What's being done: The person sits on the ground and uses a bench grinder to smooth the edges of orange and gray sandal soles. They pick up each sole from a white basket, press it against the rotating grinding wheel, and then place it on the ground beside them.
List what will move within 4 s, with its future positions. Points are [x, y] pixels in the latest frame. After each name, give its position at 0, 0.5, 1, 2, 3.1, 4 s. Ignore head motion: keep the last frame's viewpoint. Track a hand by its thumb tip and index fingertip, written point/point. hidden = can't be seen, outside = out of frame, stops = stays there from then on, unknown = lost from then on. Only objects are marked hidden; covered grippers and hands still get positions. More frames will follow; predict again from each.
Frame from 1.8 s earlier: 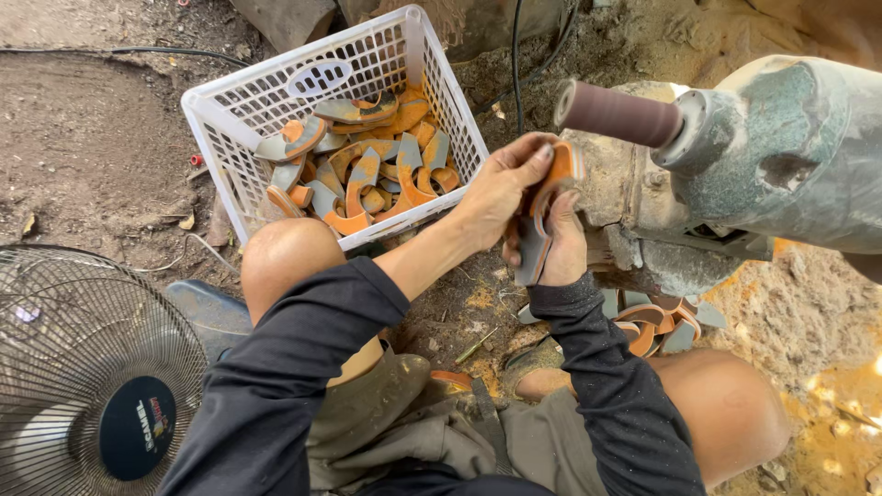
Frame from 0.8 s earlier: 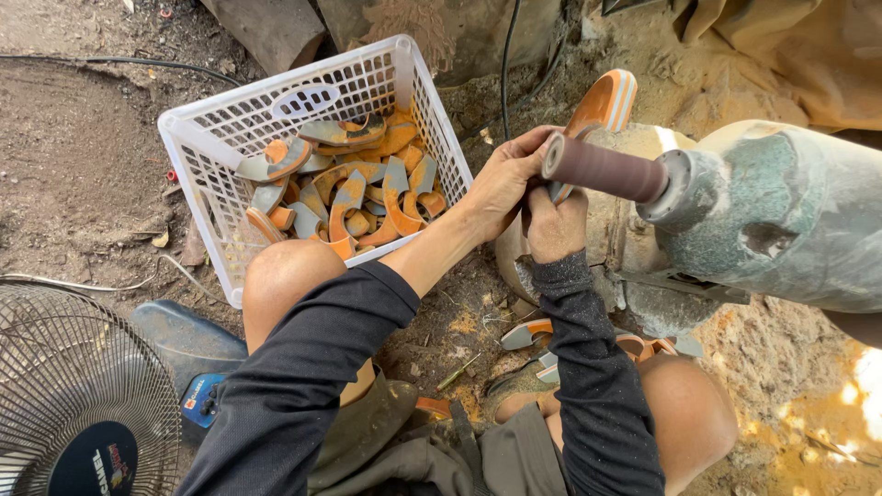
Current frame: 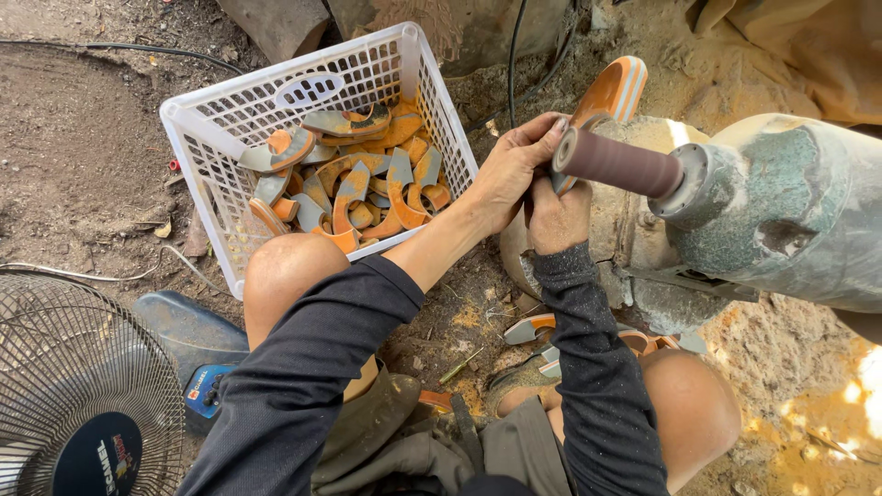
curved orange and gray sole piece: [590, 117] [584, 133] [577, 153] [579, 167] [564, 186] [561, 183]
left hand: [562, 125]/[579, 124] [554, 164]/[569, 158] [559, 137]/[578, 130] [565, 148]/[584, 142] [548, 150]/[571, 153] [549, 145]/[565, 152]
right hand: [540, 174]/[533, 176] [537, 211]/[532, 217] [544, 199]/[566, 209] [557, 206]/[577, 216] [566, 221]/[563, 217] [560, 219]/[559, 214]

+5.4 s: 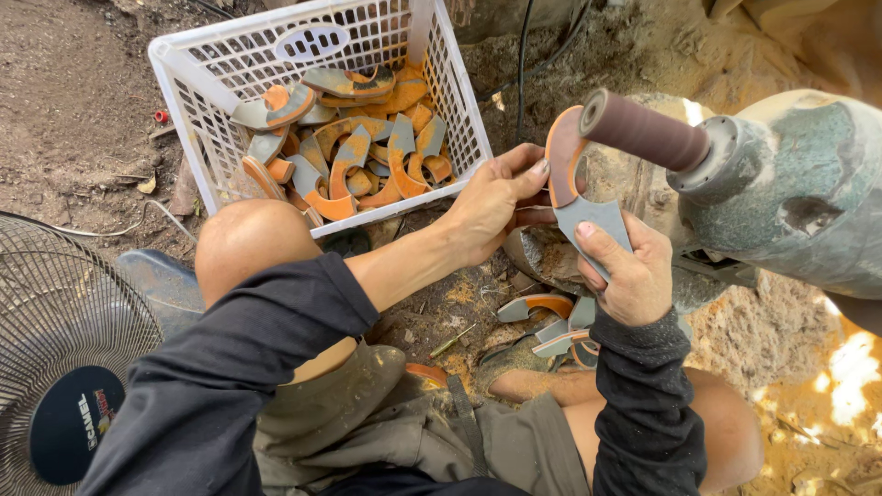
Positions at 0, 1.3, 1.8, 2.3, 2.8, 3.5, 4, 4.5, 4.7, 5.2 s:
curved orange and gray sole piece: [566, 190] [565, 193] [581, 172] [589, 147] [577, 148] [581, 176] [615, 130] [566, 192] [557, 173] [578, 136]
left hand: [545, 163]/[565, 165] [542, 166]/[561, 171] [563, 137]/[583, 144] [583, 99]/[600, 107] [573, 108]/[587, 116] [562, 165]/[576, 159] [589, 123]/[600, 115] [548, 169]/[564, 163] [560, 90]/[570, 112] [593, 22]/[616, 43]
right hand: [587, 228]/[577, 220] [591, 230]/[581, 228] [598, 208]/[589, 203] [577, 175]/[579, 166] [575, 185]/[574, 177] [595, 214]/[591, 215] [592, 179]/[608, 174] [564, 232]/[575, 228] [546, 221]/[556, 224] [591, 175]/[562, 156]

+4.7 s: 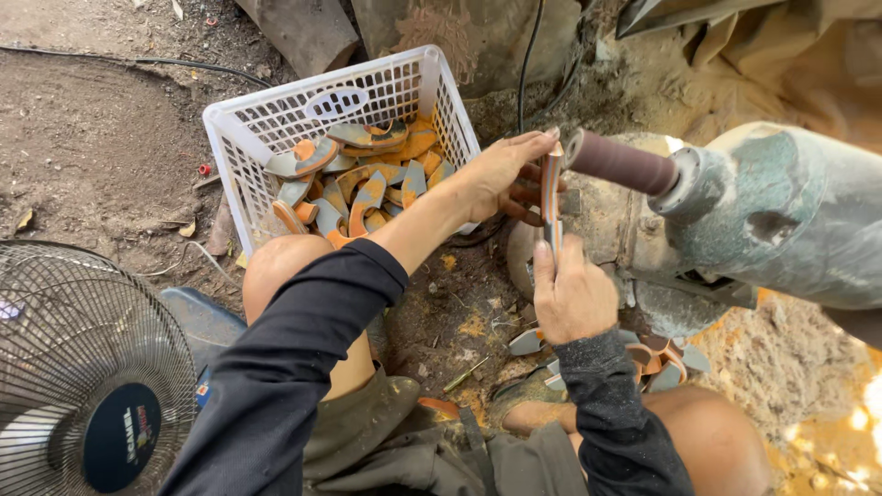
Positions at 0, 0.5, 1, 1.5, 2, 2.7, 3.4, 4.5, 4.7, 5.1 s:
curved orange and gray sole piece: [551, 200] [566, 167] [561, 180] [569, 167] [566, 178] [561, 202] [558, 216] [556, 315] [543, 306] [561, 215]
left hand: [546, 129]/[559, 147] [566, 73]/[589, 88] [577, 91]/[593, 117] [579, 74]/[595, 90] [581, 85]/[599, 97] [546, 123]/[577, 145] [538, 146]/[564, 168] [68, 284]/[100, 292] [116, 217]/[147, 229] [366, 123]/[381, 136]
right hand: [544, 243]/[556, 246] [581, 200]/[555, 185] [569, 214]/[549, 196] [581, 196]/[554, 183] [577, 208]/[555, 196] [565, 218]/[552, 203] [572, 231]/[551, 212] [555, 316]/[542, 299] [540, 315]/[529, 299] [562, 225]/[542, 219]

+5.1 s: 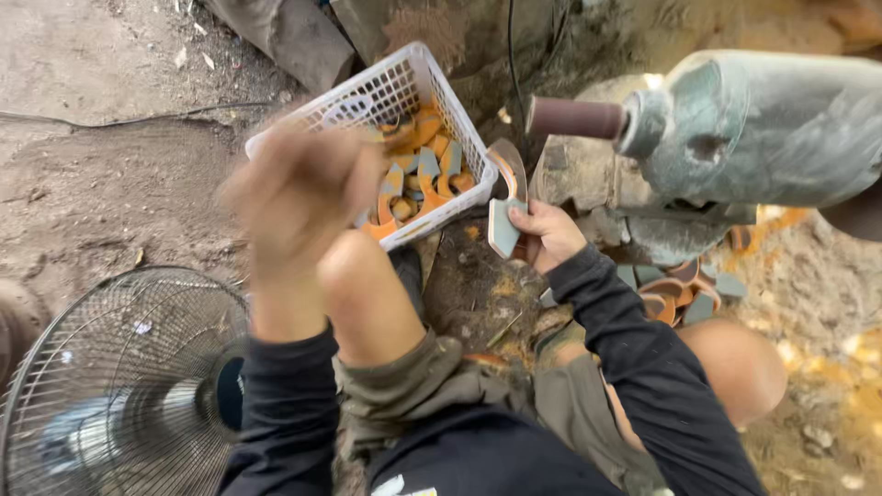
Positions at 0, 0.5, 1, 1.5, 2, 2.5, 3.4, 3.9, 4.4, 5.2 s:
curved orange and gray sole piece: [513, 196] [523, 222] [507, 225] [523, 176] [529, 160] [523, 150] [526, 167] [526, 200] [527, 181] [531, 205]
left hand: [303, 147]/[315, 156] [462, 313]/[454, 317] [433, 358]/[433, 360] [483, 130]/[496, 140] [502, 76]/[534, 106] [496, 64]/[529, 88] [515, 80]/[540, 115] [524, 125]/[547, 155] [523, 106]/[556, 126] [524, 140]/[544, 140]
right hand: [512, 205]/[498, 203] [523, 227]/[509, 204] [505, 237]/[498, 232] [530, 192]/[514, 184] [541, 176]/[523, 166] [539, 164]/[518, 155] [529, 183]/[514, 163] [523, 216]/[508, 200] [534, 195]/[521, 179] [545, 186]/[517, 207]

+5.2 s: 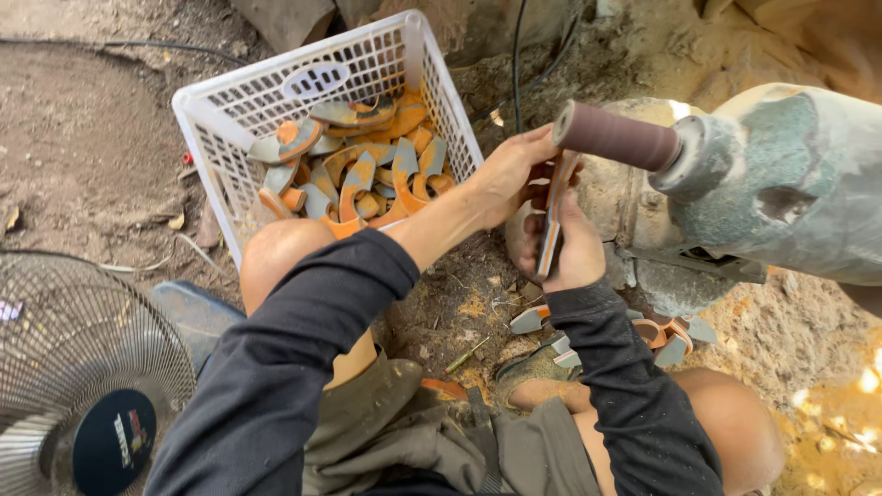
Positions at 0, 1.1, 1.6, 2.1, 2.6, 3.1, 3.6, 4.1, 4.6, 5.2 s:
curved orange and gray sole piece: [555, 209] [544, 210] [577, 139] [604, 99] [603, 99] [594, 106] [568, 118] [571, 110] [570, 128] [548, 171]
left hand: [563, 134]/[582, 137] [555, 145]/[573, 143] [552, 135]/[568, 129] [574, 94]/[590, 100] [572, 95]/[592, 98] [563, 115]/[580, 116] [560, 116]/[580, 116] [568, 104]/[595, 104] [552, 137]/[567, 141] [520, 137]/[520, 138]
right hand: [577, 191]/[539, 209] [579, 207]/[527, 225] [522, 193]/[522, 191] [529, 146]/[521, 162] [534, 149]/[529, 165] [531, 171]/[537, 184] [548, 179]/[546, 180] [559, 168]/[570, 159] [539, 197]/[537, 201] [583, 193]/[586, 187]

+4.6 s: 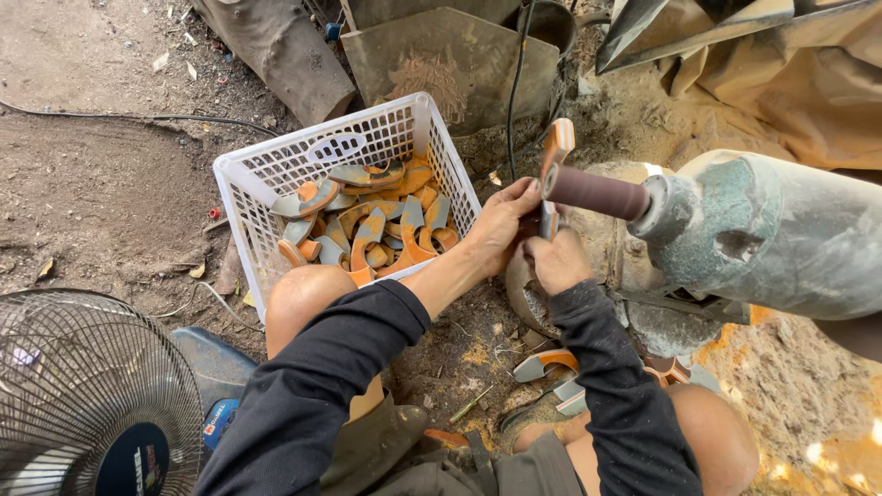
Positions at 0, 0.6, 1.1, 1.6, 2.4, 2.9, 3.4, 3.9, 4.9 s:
curved orange and gray sole piece: [553, 179] [535, 215] [548, 219] [555, 200] [552, 207] [549, 221] [552, 203] [551, 218] [553, 213]
left hand: [537, 187]/[551, 190] [508, 187]/[509, 188] [525, 173]/[535, 158] [549, 157]/[559, 154] [549, 162]/[559, 159] [549, 173]/[559, 166] [547, 160]/[558, 152] [551, 176]/[561, 167] [547, 170]/[567, 162]
right hand: [528, 239]/[527, 243] [567, 234]/[570, 230] [525, 243]/[528, 250] [528, 211]/[524, 225] [522, 219]/[523, 234] [521, 225]/[517, 232] [523, 213]/[519, 227] [522, 230]/[518, 245] [531, 233]/[530, 233]

